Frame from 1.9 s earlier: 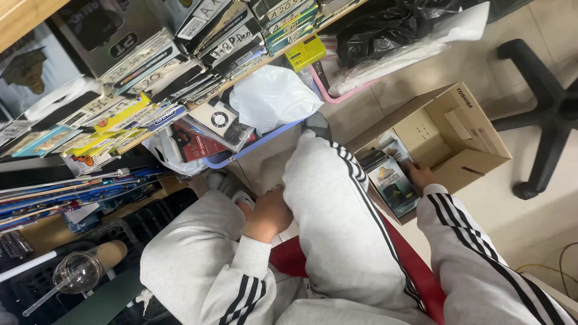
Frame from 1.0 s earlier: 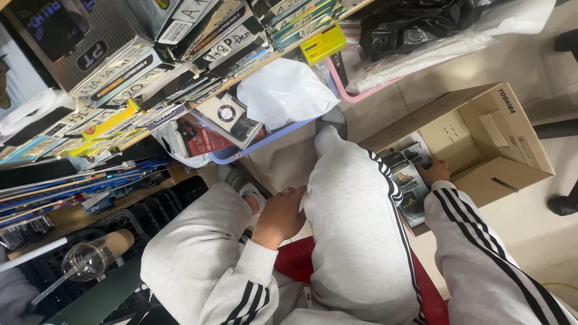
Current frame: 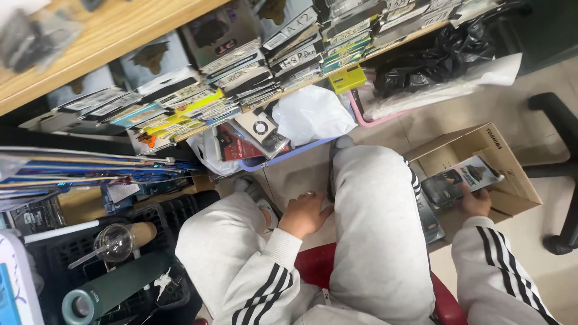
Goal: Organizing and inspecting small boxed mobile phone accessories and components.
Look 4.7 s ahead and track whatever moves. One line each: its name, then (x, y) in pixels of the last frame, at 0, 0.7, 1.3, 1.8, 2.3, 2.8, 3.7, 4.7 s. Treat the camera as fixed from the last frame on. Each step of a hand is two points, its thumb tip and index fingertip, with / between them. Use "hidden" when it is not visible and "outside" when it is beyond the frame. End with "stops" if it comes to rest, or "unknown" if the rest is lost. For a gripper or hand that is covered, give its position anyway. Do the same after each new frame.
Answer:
screen protector retail box: (461, 181) (378, 163) (280, 211) (284, 199) (285, 215) (288, 210) (285, 234) (235, 306)
left hand: (333, 208)/(323, 200) (298, 209)/(324, 194) (236, 232)/(247, 215) (237, 229)/(248, 207) (237, 233)/(244, 210) (243, 240)/(243, 213) (280, 274)/(235, 255) (173, 321)/(177, 279)
right hand: (463, 181)/(467, 185) (390, 179)/(397, 163) (332, 190)/(323, 182) (339, 173)/(328, 161) (338, 193)/(320, 190) (325, 182)/(321, 172) (310, 194)/(304, 195) (312, 198)/(318, 187)

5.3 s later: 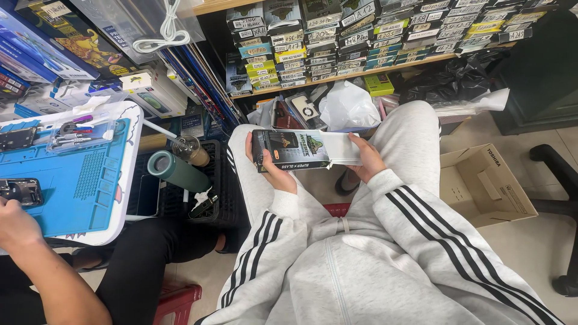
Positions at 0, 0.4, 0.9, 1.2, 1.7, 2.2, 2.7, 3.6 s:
screen protector retail box: (290, 150) (288, 148) (290, 150) (298, 158) (321, 168) (330, 195) (324, 173) (454, 191)
stack of white protector sleeves: (340, 148) (344, 143) (357, 135) (359, 133) (353, 129) (328, 143) (291, 129) (284, 134)
left hand: (253, 136)/(255, 135) (245, 141)/(242, 136) (247, 143)/(247, 137) (256, 143)/(271, 133) (284, 135)/(293, 130) (313, 158)/(317, 157) (285, 129)/(288, 135) (277, 137)/(280, 143)
right hand: (349, 133)/(347, 138) (365, 127)/(360, 133) (375, 121)/(365, 125) (376, 120)/(365, 124) (374, 122)/(364, 123) (350, 132)/(349, 127) (319, 171)/(320, 148) (453, 186)/(457, 198)

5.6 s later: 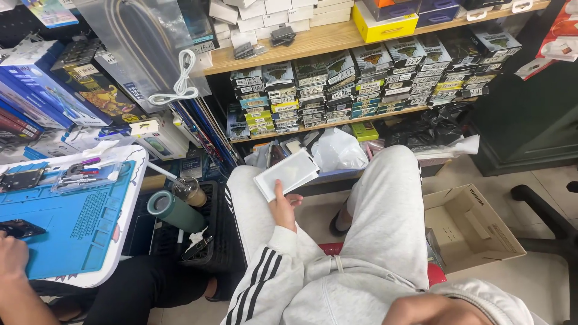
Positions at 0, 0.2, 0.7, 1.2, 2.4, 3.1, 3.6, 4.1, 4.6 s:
stack of white protector sleeves: (286, 174) (288, 175) (306, 177) (336, 186) (306, 195) (314, 197) (316, 196) stops
single white protector sleeve: hidden hidden hidden hidden (335, 191) (329, 203) stops
left hand: (277, 176)/(289, 180) (278, 177)/(288, 180) (298, 182)/(307, 192) (301, 182)/(331, 188) (307, 187)/(298, 183) (326, 192)/(325, 192) (337, 197)/(333, 199) (335, 198)/(331, 199) (332, 196)/(330, 197)
right hand: (552, 168)/(524, 193) (423, 137)/(405, 156) (341, 171)/(328, 179) (347, 167)/(343, 168) (344, 171)/(343, 169) (342, 171)/(337, 174) (340, 175)/(339, 180) (339, 175)/(339, 177) (345, 171)/(342, 173)

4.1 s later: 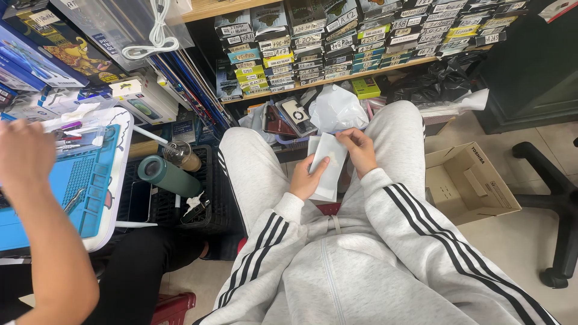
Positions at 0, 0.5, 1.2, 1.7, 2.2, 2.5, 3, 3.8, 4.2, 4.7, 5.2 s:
stack of white protector sleeves: (313, 153) (312, 151) (301, 148) (310, 150) (300, 148) (300, 146) (301, 145) (302, 145) (296, 146) (297, 145) (292, 144)
single white protector sleeve: (327, 167) (327, 166) (317, 158) (324, 172) (315, 164) (317, 168) (318, 168) (319, 168) (314, 165) (316, 166) (310, 163)
black screen protector with gold logo: hidden (337, 129) (360, 122) (335, 139) (324, 134) (325, 134) (328, 136) (328, 135) (321, 133) (323, 133) (315, 129)
left hand: (333, 157)/(329, 159) (330, 155)/(328, 157) (315, 149)/(316, 151) (320, 150)/(322, 150) (306, 147)/(310, 144) (310, 148)/(313, 145) (308, 151)/(313, 148) (310, 149)/(315, 148) (303, 148)/(306, 144) (308, 146)/(309, 142) (301, 146)/(303, 142)
right hand: (337, 133)/(337, 135) (344, 129)/(341, 132) (386, 114)/(375, 111) (354, 123)/(355, 117) (322, 140)/(308, 140) (332, 129)/(320, 123) (321, 144)/(311, 140) (330, 133)/(320, 127) (322, 142)/(312, 134) (342, 126)/(336, 114) (328, 135)/(312, 141)

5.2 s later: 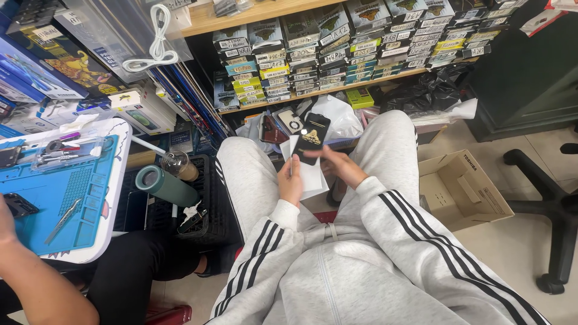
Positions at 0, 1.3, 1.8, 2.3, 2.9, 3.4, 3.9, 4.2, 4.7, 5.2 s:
stack of white protector sleeves: (289, 153) (300, 156) (299, 156) (291, 154) (288, 155) (293, 154) (299, 155) (300, 155) (311, 158) (312, 162)
single white protector sleeve: (307, 172) (316, 175) (316, 176) (310, 173) (308, 172) (312, 175) (316, 178) (318, 178) (323, 180) (323, 190)
black screen protector with gold logo: (312, 138) (324, 145) (324, 146) (317, 143) (311, 139) (319, 144) (324, 145) (326, 145) (338, 148) (333, 154)
left hand: (298, 155)/(300, 152) (308, 159)/(312, 157) (306, 159)/(310, 156) (300, 156)/(304, 153) (298, 151)/(299, 149) (303, 155)/(306, 152) (307, 156)/(312, 154) (310, 156)/(315, 155) (327, 160)/(325, 157) (318, 158)/(320, 158)
right hand: (324, 144)/(308, 150) (329, 138)/(320, 129) (324, 141)/(313, 135) (317, 149)/(304, 148) (321, 140)/(308, 144) (312, 147)/(301, 147) (318, 150)/(306, 145) (343, 131)/(344, 120) (334, 135)/(335, 137) (328, 142)/(329, 143)

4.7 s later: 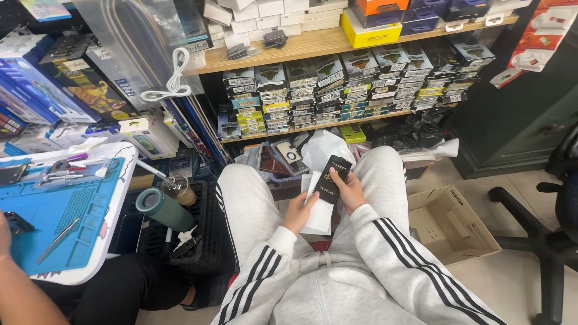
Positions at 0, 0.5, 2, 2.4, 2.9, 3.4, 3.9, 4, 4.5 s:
stack of white protector sleeves: (307, 188) (309, 191) (308, 191) (306, 187) (306, 189) (302, 189) (307, 203) stops
single white protector sleeve: (319, 209) (318, 219) (320, 216) (317, 218) (318, 219) (315, 216) (327, 192) (344, 173) (439, 198)
left hand: (323, 190)/(320, 188) (315, 188)/(315, 189) (318, 192)/(322, 194) (317, 193)/(320, 194) (316, 193)/(321, 195) (310, 189)/(314, 193) (303, 189)/(311, 193) stops
right hand: (330, 167)/(330, 169) (324, 174)/(325, 174) (331, 168)/(331, 167) (336, 165)/(337, 157) (330, 167)/(324, 161) (317, 181)/(313, 187) (338, 167)/(338, 165) (366, 155)/(365, 155) (455, 207)/(462, 204)

